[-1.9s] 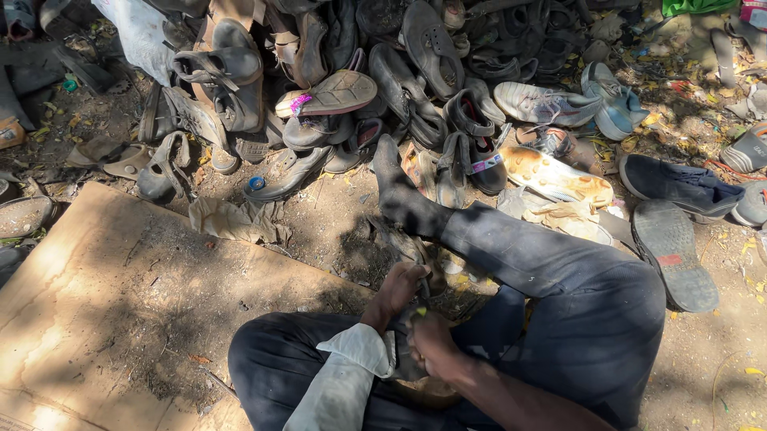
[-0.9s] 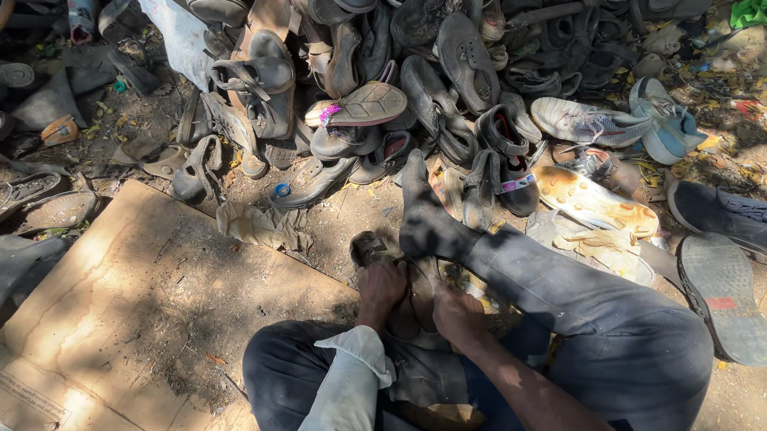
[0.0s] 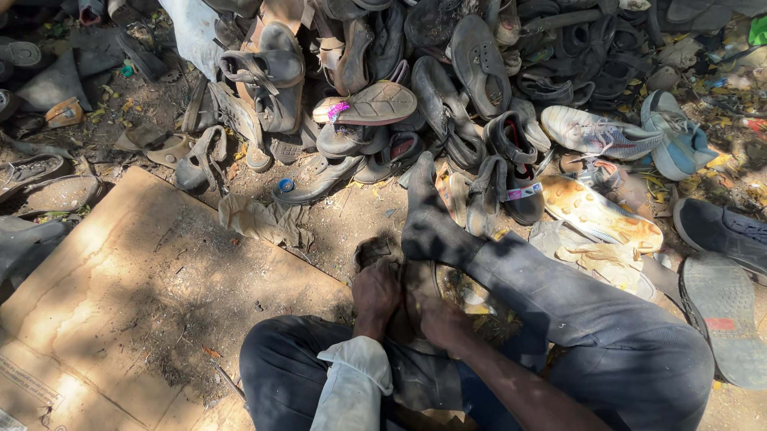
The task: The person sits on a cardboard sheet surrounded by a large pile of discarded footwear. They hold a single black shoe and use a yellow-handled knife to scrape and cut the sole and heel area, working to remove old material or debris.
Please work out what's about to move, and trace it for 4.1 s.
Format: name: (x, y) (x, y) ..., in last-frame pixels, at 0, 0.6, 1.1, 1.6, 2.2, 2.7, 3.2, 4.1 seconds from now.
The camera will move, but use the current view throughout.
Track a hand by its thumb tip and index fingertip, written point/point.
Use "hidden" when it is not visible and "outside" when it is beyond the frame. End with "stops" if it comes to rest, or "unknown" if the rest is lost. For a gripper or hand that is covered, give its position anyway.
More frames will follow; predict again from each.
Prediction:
yellow-handled knife: hidden (431, 317) (446, 326) (439, 319) (485, 336) (474, 330) (466, 325) (441, 297)
worn brown sandal: (399, 275) (386, 294) (371, 311) (364, 326) (354, 354) (493, 286) hidden hidden
left hand: (394, 268)/(393, 259) (403, 283)/(396, 282) (404, 304)/(399, 307) (410, 332)/(404, 331) (309, 348)/(303, 348) (483, 281)/(475, 268) (611, 362)/(582, 313) (405, 278)/(401, 276)
right hand: (431, 313)/(420, 301) (440, 326)/(431, 311) (466, 336)/(453, 319) (459, 329)/(445, 313) (511, 354)/(499, 331) (484, 339)/(480, 333) (475, 336)/(472, 324) (450, 312)/(450, 295)

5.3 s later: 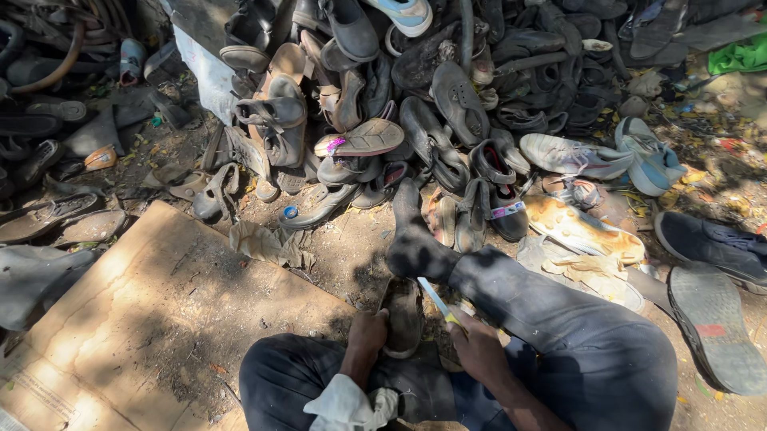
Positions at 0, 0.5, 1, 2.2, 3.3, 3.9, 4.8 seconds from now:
yellow-handled knife: (442, 308) (436, 309) (435, 320) (431, 315) (396, 329) (386, 331) (436, 338)
dusty grey-black shoe: (322, 208) (322, 208) (338, 203) (376, 293) (365, 295) (364, 299) (411, 301)
left hand: (385, 310)/(384, 326) (252, 175)/(257, 200) (338, 216)/(340, 212) (388, 329)/(383, 307) (374, 320)/(367, 319) (372, 321)/(369, 316) (433, 313)/(428, 313)
right hand: (451, 327)/(453, 308) (442, 307)/(442, 292) (439, 263)/(440, 253) (438, 332)/(437, 310) (404, 339)/(408, 333) (401, 352)/(405, 343) (435, 363)/(432, 369)

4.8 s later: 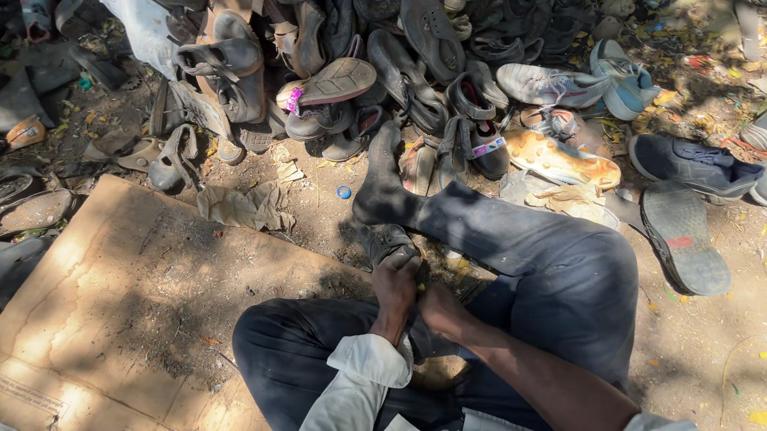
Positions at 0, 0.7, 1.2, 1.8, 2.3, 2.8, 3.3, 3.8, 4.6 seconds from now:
yellow-handled knife: (421, 286) (420, 295) (424, 297) (417, 246) (406, 258) (399, 273) (392, 286) (405, 273) (392, 321)
dusty grey-black shoe: (393, 251) (411, 253) (411, 270) (378, 250) (378, 247) (369, 240) (363, 235) (375, 227) (377, 245)
left hand: (415, 261)/(411, 262) (419, 236)/(422, 240) (404, 275)/(406, 265) (404, 243)/(398, 238) (399, 233)/(392, 231) (384, 226)/(383, 228) (367, 213)/(372, 215) (395, 242)/(383, 250) (382, 227)/(383, 248)
right hand: (422, 309)/(419, 316) (412, 317)/(417, 317) (420, 297)/(422, 313) (411, 254)/(425, 262) (404, 271)/(408, 283) (403, 288)/(409, 288) (390, 297)/(398, 313) (408, 282)/(410, 296) (395, 331)/(392, 339)

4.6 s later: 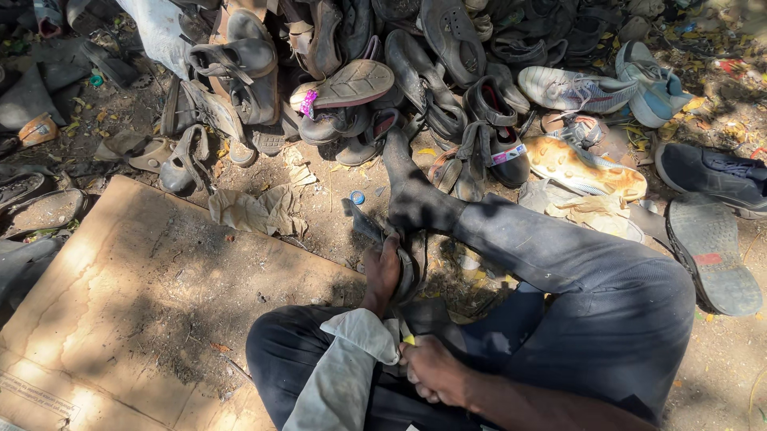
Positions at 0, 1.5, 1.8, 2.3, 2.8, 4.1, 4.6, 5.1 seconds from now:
yellow-handled knife: (406, 333) (418, 248) (412, 242) (402, 233) (397, 239) (384, 307) (402, 291) (447, 259)
dusty grey-black shoe: (391, 254) (380, 258) (377, 257) (370, 250) (371, 250) (331, 285) (467, 248) hidden
thin dark shoe sole: hidden hidden hidden hidden hidden (389, 279) (389, 279) (410, 267)
left hand: (396, 236)/(396, 258) (369, 236)/(370, 212) (387, 250)/(365, 232) (383, 248)/(369, 238) (383, 248)/(372, 240) (328, 278)/(309, 283) (469, 265)/(450, 266) (392, 274)/(370, 273)
right hand: (409, 344)/(406, 352) (411, 263)/(414, 256) (409, 260)/(413, 256) (408, 254)/(414, 255) (403, 248)/(410, 258) (395, 329)/(407, 341) (410, 311)/(417, 320) (445, 277)/(442, 285)

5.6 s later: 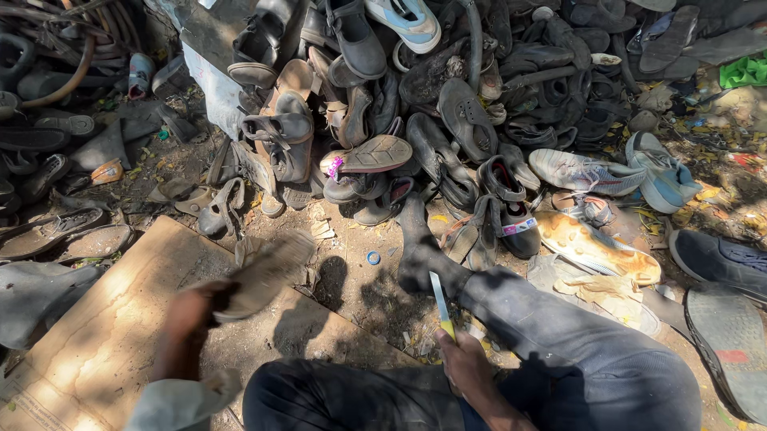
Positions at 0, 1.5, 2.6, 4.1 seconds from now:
yellow-handled knife: (443, 314) (424, 330) (431, 329) hidden
black leather shoe: (441, 162) (379, 307) (382, 294) (379, 306)
left hand: (216, 284)/(229, 284) (366, 297)/(344, 308) (386, 319)/(382, 298) (383, 328)/(382, 319)
right hand: (439, 332)/(440, 347) (421, 347)/(427, 323) (424, 349)/(433, 329) (421, 342)/(429, 350)

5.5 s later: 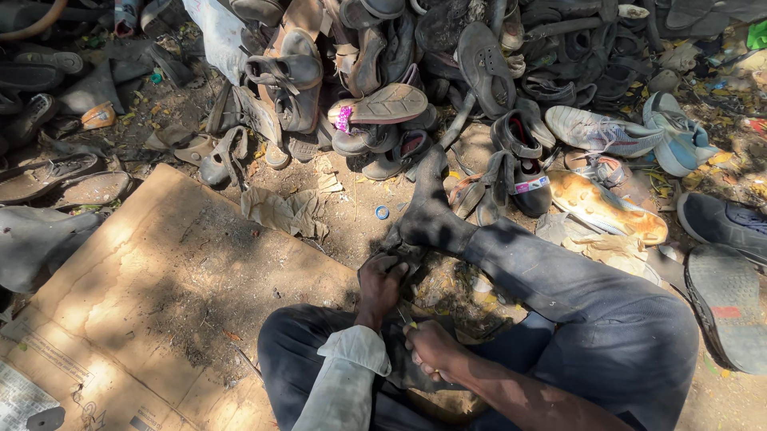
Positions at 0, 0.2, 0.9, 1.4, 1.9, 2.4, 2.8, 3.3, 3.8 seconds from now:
yellow-handled knife: (410, 322) (411, 322) (434, 324) (448, 325) (448, 315) (448, 303) (427, 291) (425, 299) (415, 303)
black leather shoe: (398, 266) (402, 265) (438, 277) (453, 267) (449, 280) (398, 278) (395, 272) (390, 268) (384, 260)
left hand: (403, 267)/(399, 264) (410, 281)/(403, 272) (461, 273)/(451, 285) (457, 250)/(462, 251) (446, 300)/(442, 280) (445, 283)/(440, 277) (422, 251)/(416, 253) (395, 239)/(395, 236) (381, 236)/(387, 235)
right hand: (407, 327)/(410, 347) (404, 319)/(403, 337) (443, 318)/(442, 341) (445, 322)/(436, 331) (436, 317)/(431, 326) (448, 309)/(446, 316) (425, 295)/(426, 310) (420, 304)/(425, 325) (416, 309)/(423, 326)

